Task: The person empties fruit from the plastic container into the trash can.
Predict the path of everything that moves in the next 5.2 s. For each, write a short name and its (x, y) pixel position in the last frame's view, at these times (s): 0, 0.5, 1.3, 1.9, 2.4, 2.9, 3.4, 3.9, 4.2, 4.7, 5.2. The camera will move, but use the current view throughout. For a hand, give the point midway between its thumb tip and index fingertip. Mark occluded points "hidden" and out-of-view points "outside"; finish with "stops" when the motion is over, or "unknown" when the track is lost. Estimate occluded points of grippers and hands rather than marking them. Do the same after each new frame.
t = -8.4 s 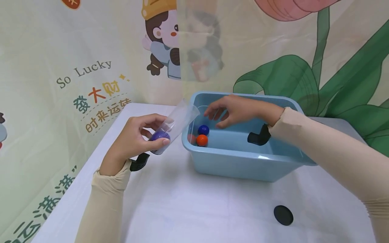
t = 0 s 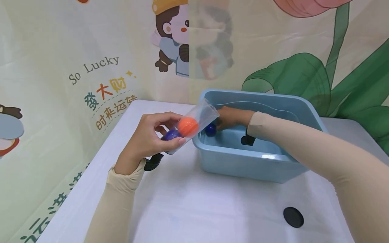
clear plastic tube: (190, 126) (191, 126) (190, 129) (191, 128) (191, 128) (192, 125) (193, 124) (191, 130) (191, 131) (198, 133) (197, 132)
blue ball: (172, 138) (174, 138) (171, 141) (172, 141) (172, 140) (174, 138) (174, 137) (172, 142) (172, 143) (180, 146) (180, 145)
orange ball: (188, 127) (189, 128) (188, 129) (188, 130) (189, 128) (190, 126) (190, 125) (189, 129) (189, 131) (196, 133) (196, 132)
blue ball: (210, 130) (211, 132) (212, 132) (211, 127) (213, 118) (216, 108) (221, 104) (225, 103) (228, 101) (231, 112) (223, 115)
left hand: (184, 132) (186, 133) (184, 134) (185, 135) (185, 134) (186, 132) (186, 131) (184, 135) (184, 136) (192, 139) (191, 137)
right hand: (213, 126) (210, 130) (209, 132) (209, 128) (210, 120) (214, 113) (220, 105) (225, 103) (227, 101) (227, 109) (227, 110)

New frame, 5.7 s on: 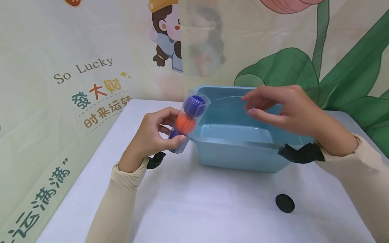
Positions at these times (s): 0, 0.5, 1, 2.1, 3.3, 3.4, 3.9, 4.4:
clear plastic tube: (187, 123) (200, 154) (228, 193) (243, 196) (238, 201) (238, 200) (240, 200) (242, 205)
orange ball: (185, 123) (200, 159) (225, 201) (239, 201) (235, 204) (235, 205) (237, 204) (241, 210)
blue ball: (194, 106) (199, 141) (230, 187) (245, 191) (241, 195) (241, 196) hidden hidden
round black lid: (285, 203) (285, 203) (285, 203) (274, 211) (248, 189) (245, 189) (245, 195) (248, 199)
left hand: (182, 129) (200, 159) (224, 199) (238, 202) (235, 207) (236, 206) (235, 206) (235, 201)
right hand: (246, 109) (284, 164) (275, 195) (269, 210) (247, 189) (246, 190) (250, 196) (259, 205)

